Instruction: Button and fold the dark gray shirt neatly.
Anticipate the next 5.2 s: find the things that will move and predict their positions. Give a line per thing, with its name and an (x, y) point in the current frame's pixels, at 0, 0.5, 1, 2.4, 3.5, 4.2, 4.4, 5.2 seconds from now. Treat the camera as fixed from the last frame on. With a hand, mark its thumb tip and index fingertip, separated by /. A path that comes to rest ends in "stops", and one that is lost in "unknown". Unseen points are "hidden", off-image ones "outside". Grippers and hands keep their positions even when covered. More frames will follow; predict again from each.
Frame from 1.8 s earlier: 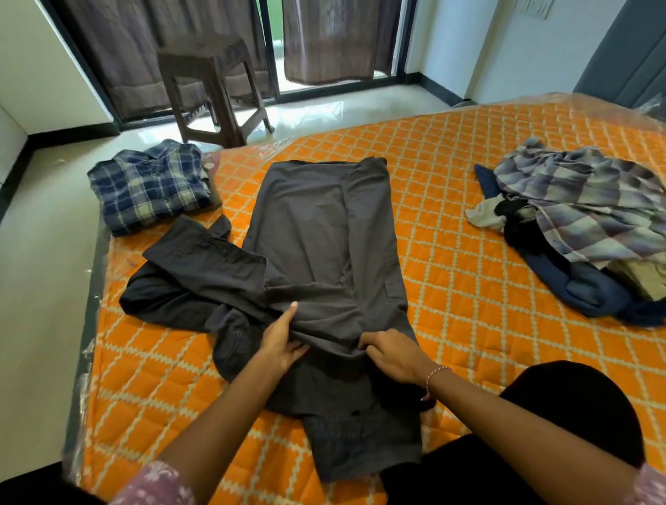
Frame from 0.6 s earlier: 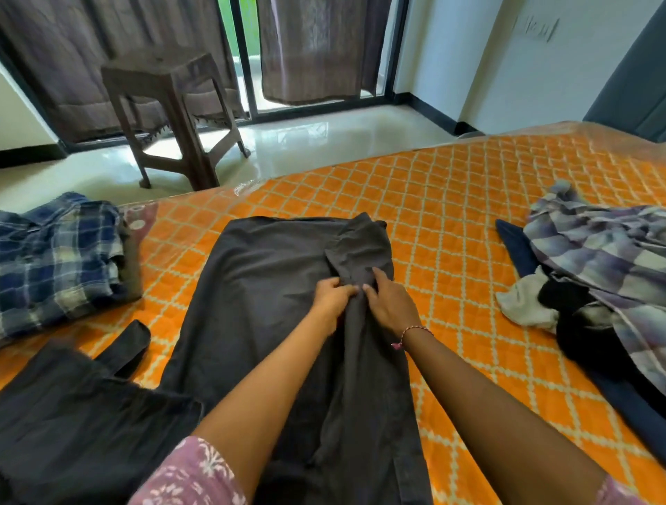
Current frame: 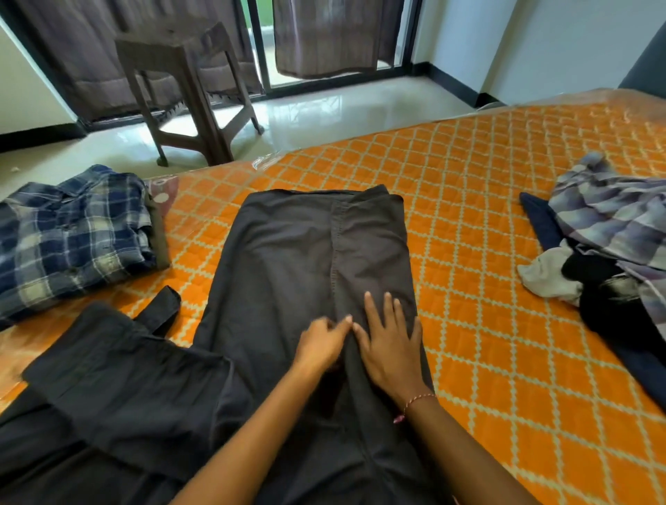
dark gray shirt: (312, 390) (308, 408) (302, 410) (329, 340) (312, 406) (319, 443) (302, 434) (309, 439)
left hand: (352, 317)/(347, 335) (300, 392)/(292, 396) (110, 379)/(102, 390) (335, 237)/(334, 251) (301, 317)/(320, 324) (306, 344)/(279, 324) (413, 428)/(398, 378) (323, 471)/(302, 396)
right hand: (359, 323)/(369, 289) (338, 354)/(350, 321) (118, 466)/(130, 379) (373, 256)/(366, 243) (349, 346)/(363, 340) outside outside outside/(325, 468)

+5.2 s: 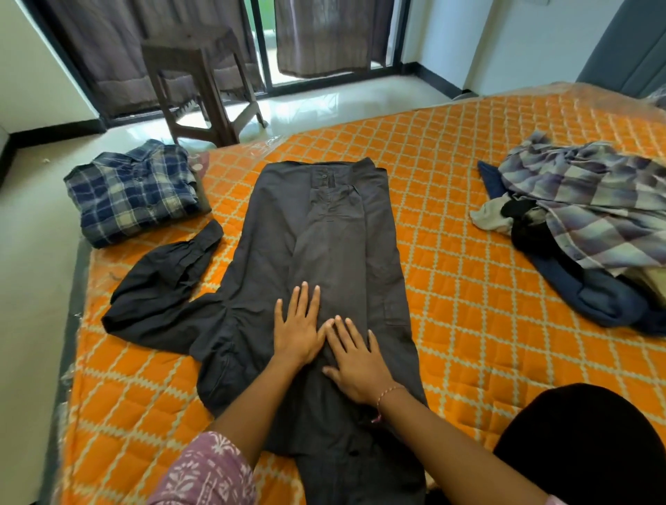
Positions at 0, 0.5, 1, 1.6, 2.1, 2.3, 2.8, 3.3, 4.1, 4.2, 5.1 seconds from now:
dark gray shirt: (317, 302) (319, 312) (296, 298) (337, 301) (342, 309) (343, 319) (347, 325) (359, 322) (344, 280) (339, 269) (344, 258)
left hand: (327, 316)/(311, 286) (183, 310)/(136, 313) (191, 268)/(200, 261) (310, 343)/(317, 314) (329, 339)/(326, 316) (314, 376)/(296, 354) (327, 399)/(332, 375) (339, 434)/(341, 392) (306, 229)/(303, 236) (300, 211)/(306, 227) (312, 187)/(305, 190)
right hand: (317, 358)/(328, 322) (251, 329)/(254, 303) (204, 247)/(198, 265) (404, 228)/(404, 209) (345, 339)/(337, 305) (358, 315)/(350, 307) (365, 355)/(363, 348) (416, 345)/(409, 342) (324, 222)/(322, 226) (312, 206)/(310, 213) (329, 194)/(340, 182)

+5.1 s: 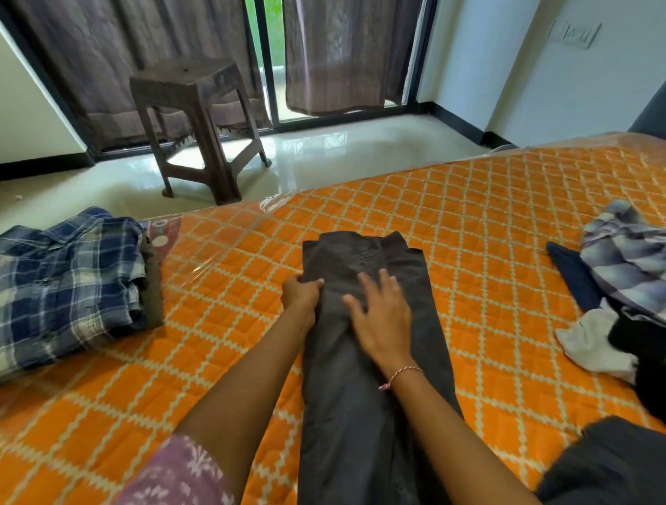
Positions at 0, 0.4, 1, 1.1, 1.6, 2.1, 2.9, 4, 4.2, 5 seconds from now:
dark gray shirt: (364, 406) (371, 455) outside outside outside outside outside (416, 453) (377, 402) (357, 395)
left hand: (319, 279)/(309, 280) (337, 355)/(324, 333) outside outside outside outside outside (447, 260)/(479, 275) (349, 260)/(381, 282) (331, 294)/(338, 292)
right hand: (344, 305)/(361, 280) (401, 353)/(403, 351) outside outside outside outside (647, 488)/(592, 480) (457, 217)/(435, 249) (370, 238)/(371, 254) (347, 280)/(361, 266)

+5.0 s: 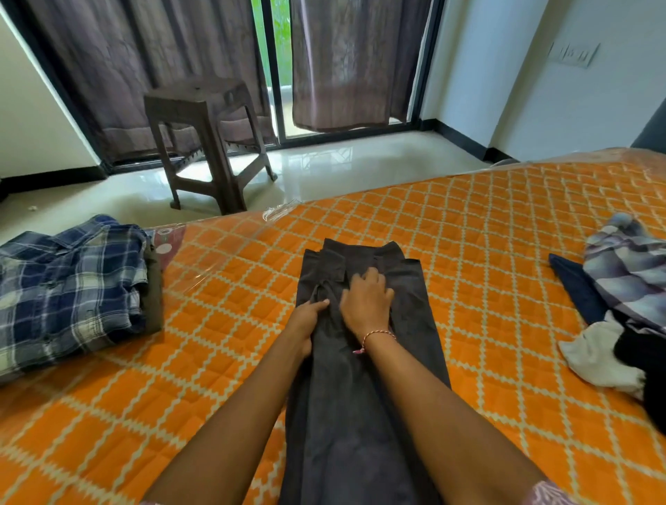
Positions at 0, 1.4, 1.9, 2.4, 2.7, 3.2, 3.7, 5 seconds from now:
dark gray shirt: (354, 406) outside (371, 475) (368, 395) (366, 392) (377, 453) outside outside
left hand: (329, 302)/(336, 301) outside (350, 382)/(330, 343) (334, 297)/(294, 274) (328, 285)/(308, 279) (304, 351)/(308, 328) outside/(301, 495) outside
right hand: (346, 289)/(360, 275) outside (356, 406)/(365, 381) (399, 287)/(413, 297) (388, 287)/(389, 287) (444, 351)/(442, 348) outside outside

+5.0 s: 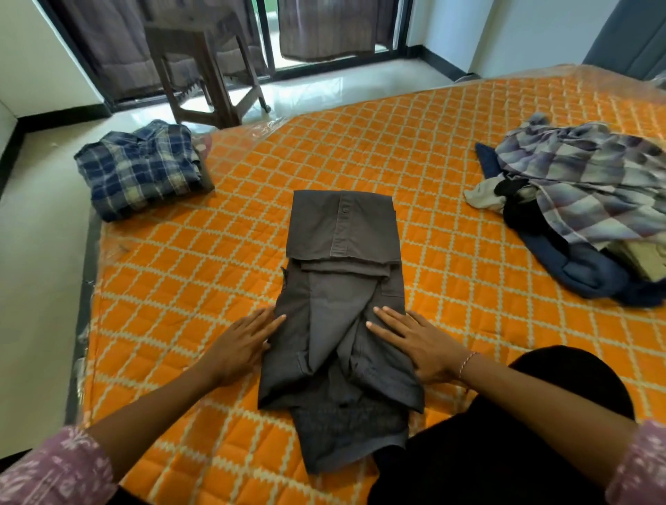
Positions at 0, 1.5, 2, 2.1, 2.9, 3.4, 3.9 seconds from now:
dark gray shirt: (343, 323) (373, 292) (372, 304) (372, 301) (387, 289) (377, 294) (379, 299)
left hand: (265, 342)/(281, 310) (335, 301)/(331, 290) (313, 305)/(312, 301) (319, 288)/(317, 285) (402, 228)/(395, 235) (360, 221)/(353, 217) (334, 276)/(333, 288)
right hand: (397, 368)/(368, 316) (410, 315)/(405, 308) (429, 305)/(439, 315) (427, 295)/(438, 308) (434, 265)/(435, 281) (372, 269)/(392, 243) (423, 285)/(419, 305)

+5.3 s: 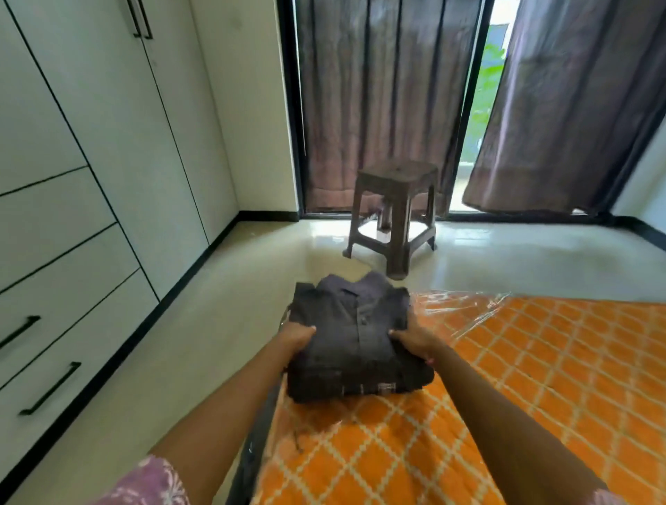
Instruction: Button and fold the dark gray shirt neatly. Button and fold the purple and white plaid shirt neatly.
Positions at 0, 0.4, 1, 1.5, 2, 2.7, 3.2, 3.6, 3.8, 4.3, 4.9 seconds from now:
left hand: (317, 327)/(300, 333) (325, 337)/(315, 305) outside outside outside outside outside outside outside outside unknown
right hand: (390, 331)/(397, 312) (435, 343)/(445, 313) outside outside outside outside outside outside outside unknown

